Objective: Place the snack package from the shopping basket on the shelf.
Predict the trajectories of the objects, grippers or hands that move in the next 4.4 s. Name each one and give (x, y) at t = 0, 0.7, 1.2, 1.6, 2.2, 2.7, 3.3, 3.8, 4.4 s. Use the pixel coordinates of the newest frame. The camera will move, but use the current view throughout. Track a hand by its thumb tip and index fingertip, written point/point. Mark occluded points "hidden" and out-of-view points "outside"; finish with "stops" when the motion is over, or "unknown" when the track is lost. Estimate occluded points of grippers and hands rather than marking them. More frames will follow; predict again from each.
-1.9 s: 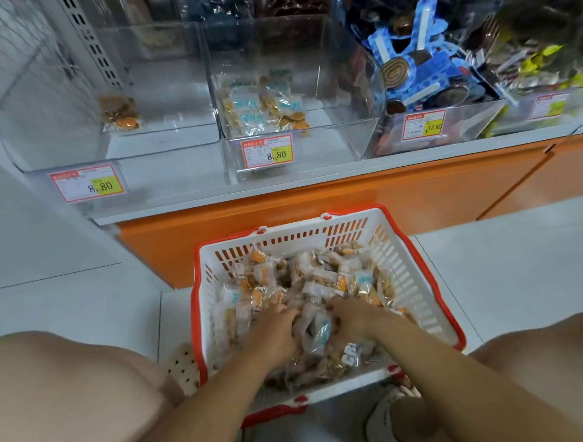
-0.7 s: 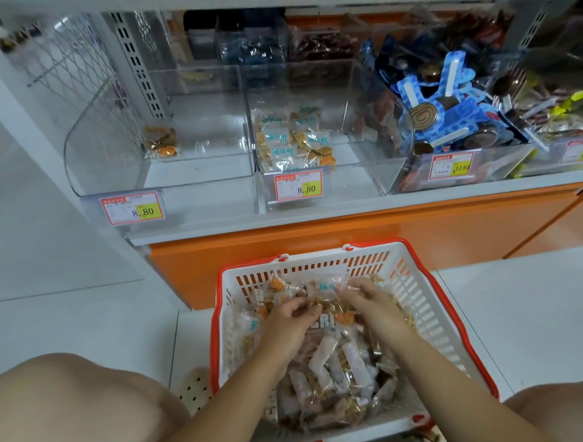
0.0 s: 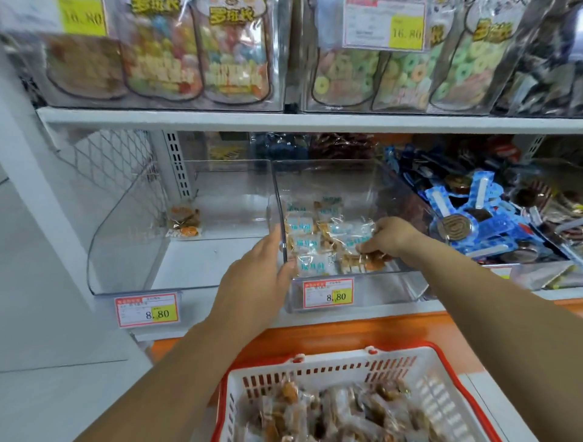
clear snack packet with teal lettering: (357, 250) (343, 247) stops
clear snack packet with teal lettering: hidden hidden hidden (362, 430) (372, 430) (413, 256) (361, 273) stops
left hand: (297, 253)/(282, 210) (340, 334)/(346, 302) outside outside/(365, 439) outside (349, 288)/(338, 249) (295, 246)/(282, 212) (293, 248)/(281, 212) (290, 252)/(275, 214)
right hand: (354, 252)/(370, 246) (420, 301)/(414, 289) outside (364, 426)/(374, 409) (390, 389)/(376, 399) (418, 264)/(424, 247) (351, 250)/(356, 239) (342, 238)/(347, 239) (391, 224)/(400, 198)

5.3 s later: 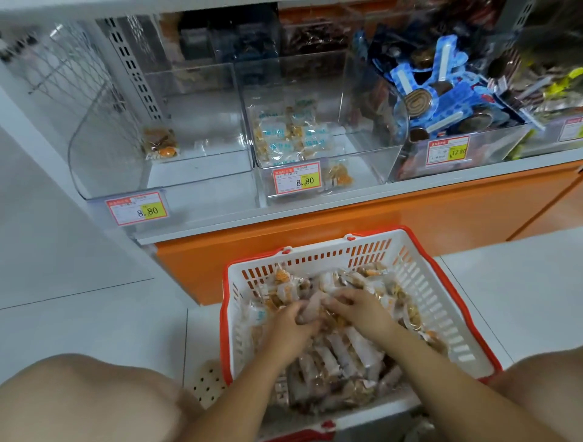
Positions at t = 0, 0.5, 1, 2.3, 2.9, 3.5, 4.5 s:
clear snack packet with orange lettering: (314, 305) (317, 302) (301, 286) (150, 155) (156, 151) stops
clear snack packet with orange lettering: hidden hidden hidden hidden (286, 289) (290, 287) (281, 269)
left hand: (326, 318)/(322, 306) (323, 296)/(306, 292) (298, 290)/(298, 279) (72, 159)/(31, 125) (269, 295)/(271, 263) (288, 300)/(266, 272) (261, 269)/(264, 258)
right hand: (326, 297)/(329, 311) (326, 289)/(322, 293) (315, 294)/(310, 286) (151, 152)/(180, 148) (305, 284)/(294, 278) (303, 280)/(308, 284) (286, 278)/(283, 272)

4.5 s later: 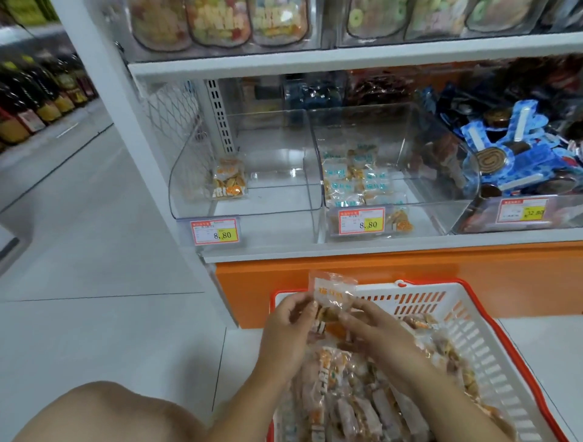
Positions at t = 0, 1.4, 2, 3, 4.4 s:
clear snack packet with orange lettering: (330, 305) (226, 192) stops
clear snack packet with teal lettering: hidden hidden (329, 325) (354, 320) (389, 150)
left hand: (316, 303)/(320, 293) (170, 197)/(135, 170) (327, 364)/(332, 329) (348, 326)/(347, 317) (333, 172)/(316, 133)
right hand: (340, 316)/(335, 310) (259, 148)/(255, 130) (341, 324)/(344, 306) (367, 317)/(363, 300) (388, 150)/(408, 133)

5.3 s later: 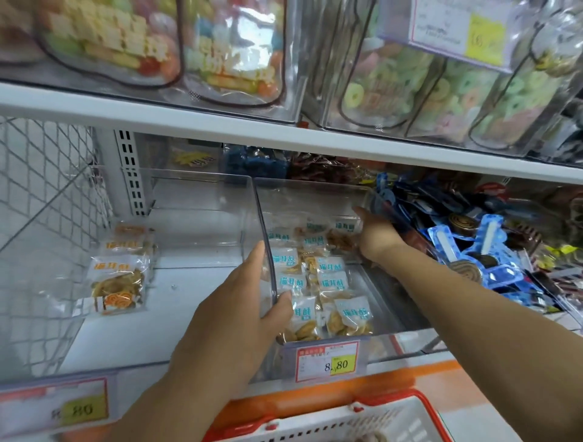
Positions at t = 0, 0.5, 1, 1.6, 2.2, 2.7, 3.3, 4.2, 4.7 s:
clear snack packet with orange lettering: hidden hidden outside outside outside outside (99, 306) (107, 295) (107, 295)
left hand: (295, 285)/(264, 225) outside/(358, 439) outside outside outside outside/(231, 435) outside outside outside
right hand: (362, 231)/(357, 206) (407, 433)/(396, 420) outside outside outside outside (95, 304)/(121, 300) outside outside

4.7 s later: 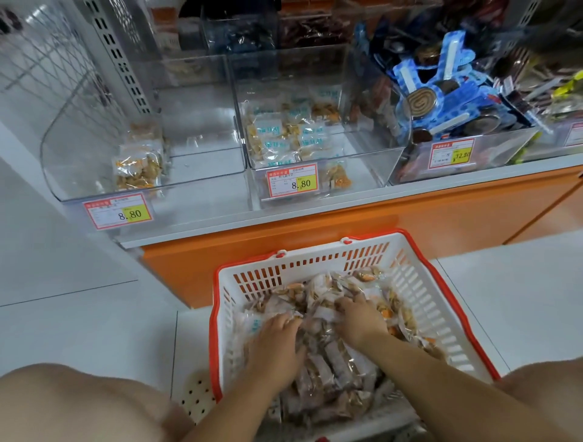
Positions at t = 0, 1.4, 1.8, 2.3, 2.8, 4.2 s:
clear snack packet with orange lettering: hidden (317, 301) (313, 303) (271, 274) (128, 184) (135, 189)
left hand: (306, 340)/(302, 308) (324, 305)/(321, 299) (294, 284)/(305, 285) (253, 260)/(254, 236) (58, 172)/(7, 134) (300, 299)/(318, 320)
right hand: (339, 321)/(338, 303) (340, 293)/(330, 289) (334, 305)/(335, 302) (259, 270)/(280, 268) (126, 188)/(143, 184) (333, 325)/(334, 322)

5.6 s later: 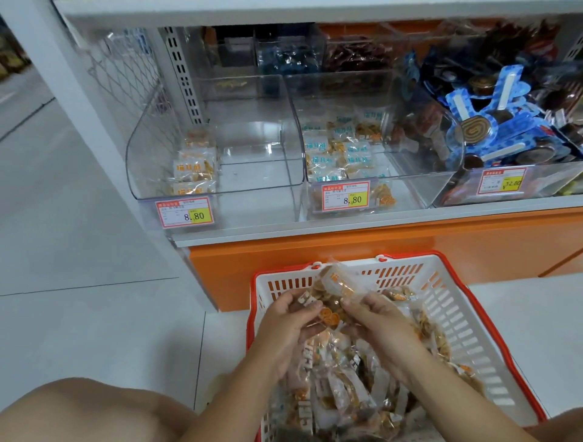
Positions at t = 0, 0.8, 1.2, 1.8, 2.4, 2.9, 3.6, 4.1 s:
clear snack packet with orange lettering: (332, 294) (234, 137) (237, 140) (237, 139) (237, 139) (237, 139) (237, 139) hidden
clear snack packet with orange lettering: hidden hidden hidden hidden (349, 311) (362, 316) (343, 276) (225, 127)
left hand: (323, 307)/(319, 293) (117, 155)/(77, 123) (121, 156)/(98, 129) (295, 265)/(303, 240) (329, 350)/(328, 322) (355, 324)/(350, 313) (338, 288)/(333, 274) (130, 153)/(48, 109)
right hand: (343, 303)/(344, 310) (244, 137)/(239, 137) (241, 136)/(250, 142) (329, 239)/(314, 225) (363, 312)/(351, 297) (380, 290)/(385, 316) (339, 287)/(344, 285) (229, 129)/(231, 135)

